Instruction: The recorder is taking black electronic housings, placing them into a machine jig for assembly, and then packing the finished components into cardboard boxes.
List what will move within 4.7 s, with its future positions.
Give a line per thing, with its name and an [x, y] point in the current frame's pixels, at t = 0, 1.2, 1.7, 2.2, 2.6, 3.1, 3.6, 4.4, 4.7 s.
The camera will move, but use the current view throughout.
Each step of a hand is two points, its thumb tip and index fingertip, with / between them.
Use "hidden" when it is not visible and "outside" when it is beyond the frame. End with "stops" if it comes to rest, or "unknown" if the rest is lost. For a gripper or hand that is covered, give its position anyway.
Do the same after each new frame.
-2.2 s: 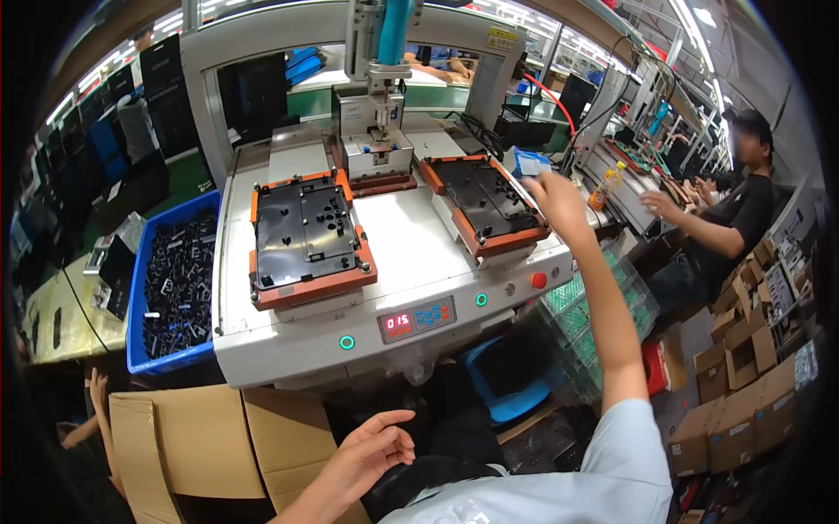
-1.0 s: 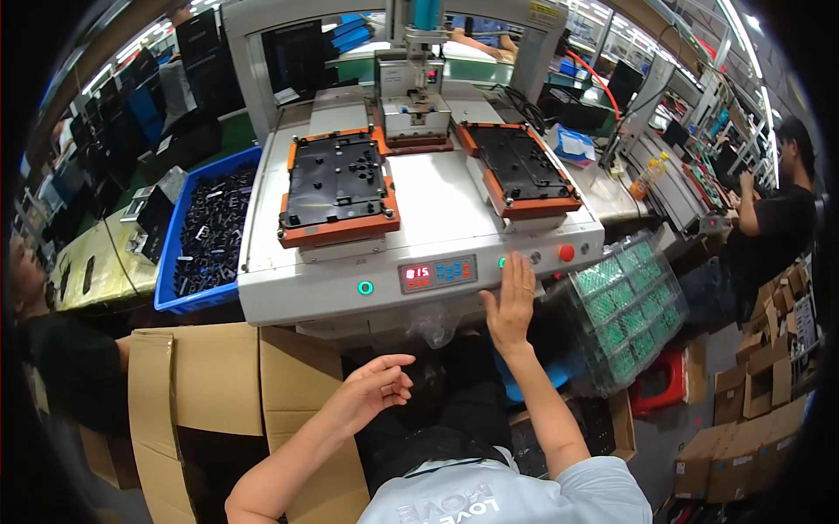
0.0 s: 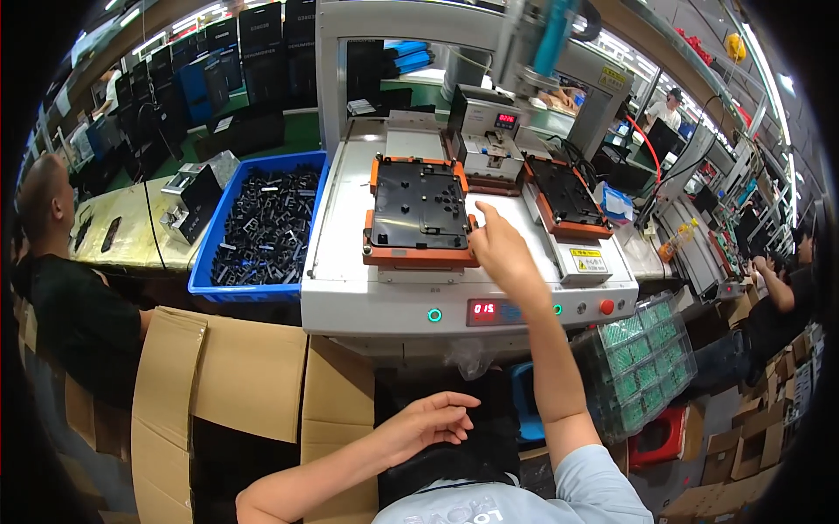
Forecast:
black ribbed plastic housing: [419, 204] [615, 203] [650, 264] hidden hidden hidden hidden [632, 248] [632, 248]
left hand: [461, 410]/[476, 404] [424, 391]/[431, 383] [259, 450]/[267, 454] [272, 516]/[233, 503] [251, 480]/[243, 467] [246, 473]/[222, 460] [248, 469]/[223, 458] [239, 465]/[220, 464] [220, 473]/[201, 469]
right hand: [473, 223]/[482, 208] [637, 220]/[631, 214] [663, 271]/[660, 282] [657, 301]/[657, 296] [660, 306]/[661, 291] [508, 248]/[500, 234] [475, 337]/[465, 326] [475, 383]/[471, 373] [476, 385]/[471, 374]

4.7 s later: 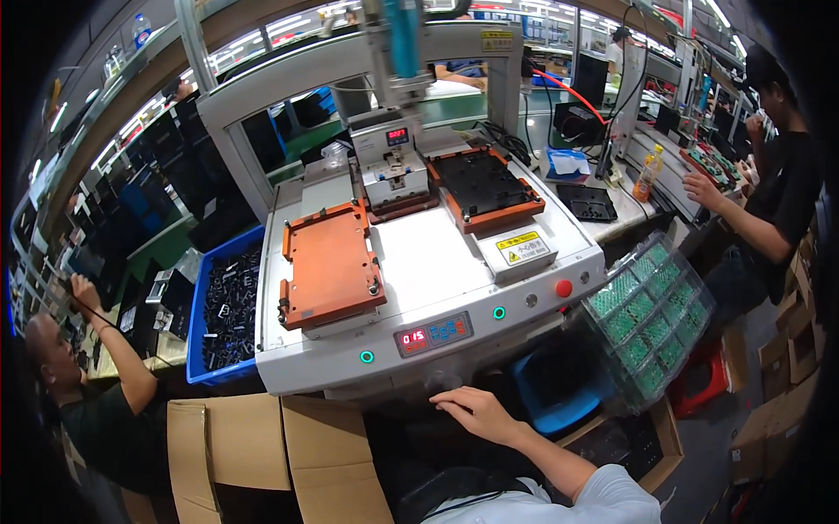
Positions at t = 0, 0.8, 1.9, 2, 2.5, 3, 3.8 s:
black ribbed plastic housing: hidden [428, 409] [428, 432] [422, 447] [439, 433] [434, 413] [432, 418]
left hand: outside [377, 409]/[366, 392] [411, 429]/[407, 415] [408, 432]/[406, 423] [421, 432]/[418, 419] [433, 437]/[430, 424] [430, 443]/[425, 428]
right hand: [443, 408]/[435, 399] [488, 394]/[485, 380] [473, 448]/[464, 449] [506, 418]/[499, 421] [561, 386]/[566, 377] [481, 415]/[482, 402] [470, 421]/[474, 407]

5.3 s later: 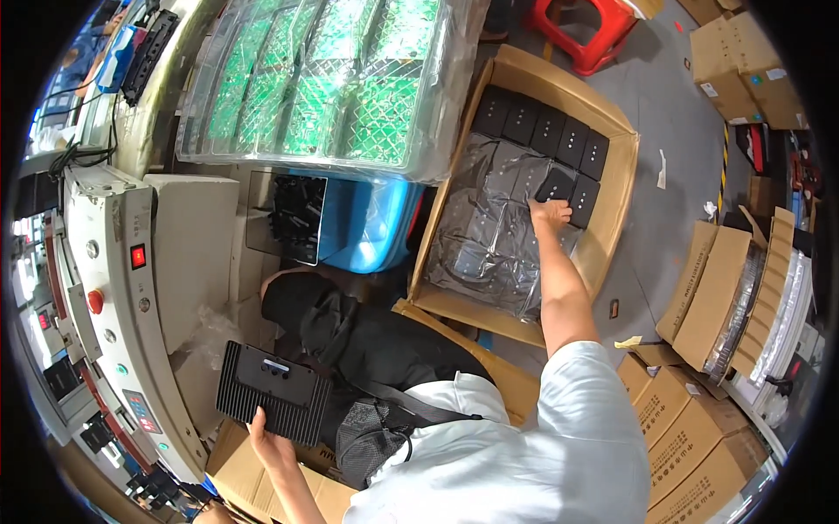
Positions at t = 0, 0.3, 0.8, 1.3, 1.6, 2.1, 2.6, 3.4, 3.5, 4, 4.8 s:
black ribbed plastic housing: [274, 390] [288, 394] [307, 418] [282, 460] [284, 455] [197, 423] [105, 357] [115, 381] [115, 382] [115, 384] [107, 390]
small black cover plate: [554, 189] [519, 231] [308, 441] [290, 475] [284, 471] hidden hidden hidden hidden hidden hidden
left hand: [258, 409]/[252, 393] [268, 410]/[258, 395] [257, 430]/[257, 400] [246, 461]/[246, 427] [246, 447]/[250, 416] [201, 483]/[217, 441] [196, 484]/[189, 466] [146, 412]/[108, 411] [147, 412]/[107, 411] [146, 415]/[108, 413] [172, 436]/[139, 443]
right hand: [526, 202]/[558, 206] [505, 251]/[540, 244] [331, 405]/[288, 423] [287, 452]/[266, 470] [286, 460]/[261, 470] [182, 437]/[189, 428] [78, 399]/[85, 392] [79, 368]/[78, 346] [80, 362]/[76, 339] [78, 372]/[86, 355] [121, 432]/[109, 430]

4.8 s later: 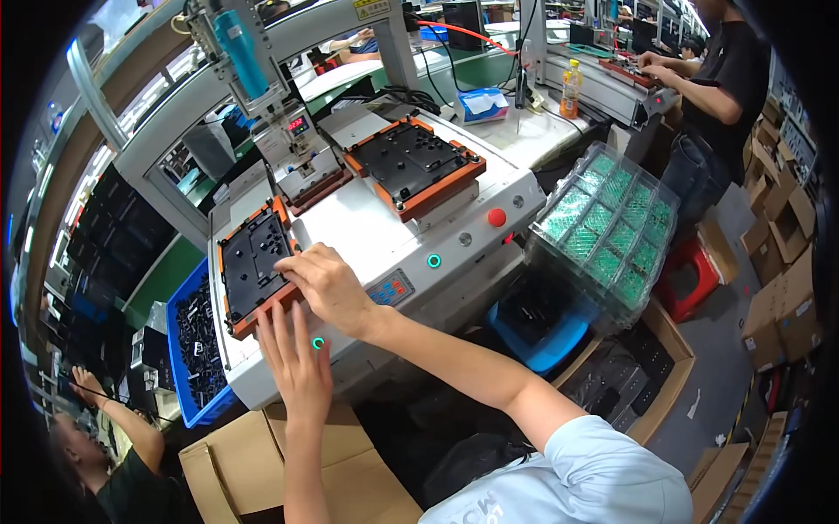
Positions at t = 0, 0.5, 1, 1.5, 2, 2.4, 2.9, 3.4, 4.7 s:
black ribbed plastic housing: [412, 160] [412, 160] [412, 160] [412, 160] [406, 150] [535, 119] [541, 135] [549, 158] [549, 158]
left hand: [323, 346]/[296, 309] [337, 379]/[316, 347] [358, 391]/[363, 374] [367, 399]/[378, 380] [365, 396]/[377, 380] [356, 391]/[366, 377] outside [385, 523]/[378, 512] [313, 475]/[317, 482]
right hand: [292, 279]/[283, 259] [489, 150]/[486, 141] [468, 144]/[469, 140] [405, 115]/[416, 117] [407, 123]/[427, 127] [545, 109]/[552, 120] [556, 176]/[553, 170] [533, 313]/[535, 301] [414, 423]/[395, 417]

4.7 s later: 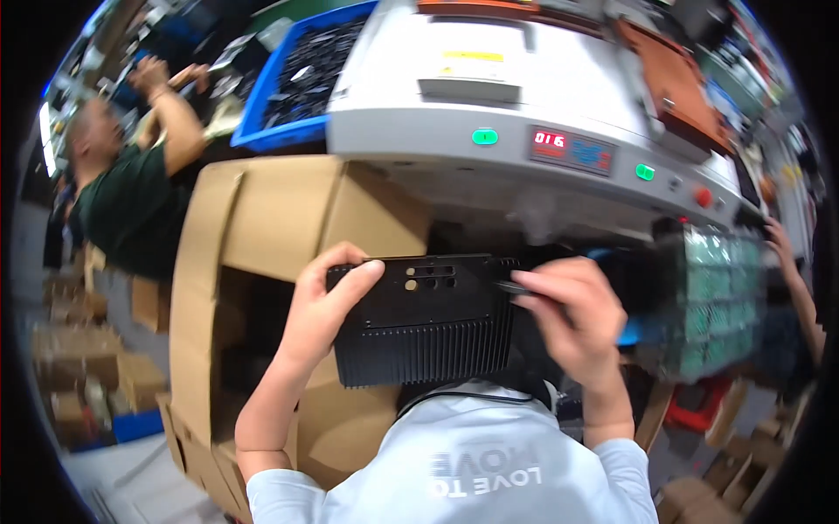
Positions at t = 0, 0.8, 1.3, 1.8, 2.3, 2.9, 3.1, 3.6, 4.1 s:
black ribbed plastic housing: [422, 320] [518, 322] [555, 304] [506, 289] [554, 317] [548, 297] [529, 303] [725, 87] [680, 91]
small black cover plate: hidden [585, 415] [585, 415] [566, 404] [571, 390] [587, 320] [584, 320] hidden hidden
small black plastic insert: [513, 287] [571, 317] [581, 327] [546, 317] [583, 348] hidden hidden hidden hidden
left hand: [373, 266]/[367, 277] [554, 241]/[555, 264] [578, 302]/[578, 286] [544, 293]/[541, 272] [577, 306]/[571, 287] [553, 273]/[553, 254] [524, 212]/[551, 247] [518, 207]/[561, 259] [521, 222]/[555, 259]
right hand: [532, 296]/[536, 277] [575, 328]/[573, 314] [603, 361]/[596, 348] [551, 394]/[551, 414] [631, 400]/[634, 396] [593, 342]/[585, 320] [589, 331]/[588, 308] [752, 84]/[748, 100] [707, 99]/[712, 111]

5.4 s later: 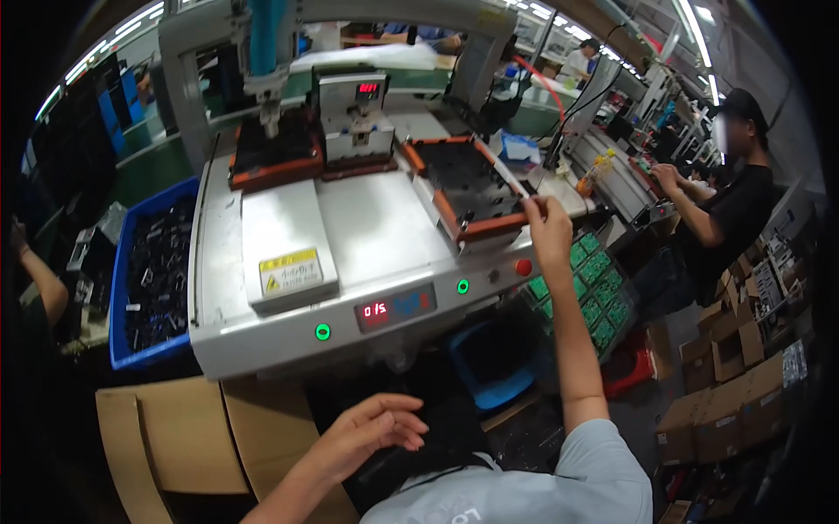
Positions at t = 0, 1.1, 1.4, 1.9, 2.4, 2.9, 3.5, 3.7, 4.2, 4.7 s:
black ribbed plastic housing: hidden hidden hidden outside outside outside [366, 442] [402, 417] [388, 419] [401, 425]
small black plastic insert: hidden hidden hidden hidden hidden hidden hidden [476, 350] [413, 389] [420, 398]
left hand: [392, 414]/[416, 404] outside outside outside outside outside/[181, 523] [296, 418]/[279, 383] [374, 382]/[365, 370] [370, 385]/[360, 374] [384, 392]/[373, 383]
right hand: [528, 198]/[533, 201] [479, 265]/[480, 238] [468, 300]/[467, 276] [441, 315]/[433, 299] [391, 415]/[387, 409] [498, 356]/[499, 352] [499, 348]/[505, 346] [480, 356]/[478, 345] [424, 395]/[428, 388] [429, 405]/[434, 397]

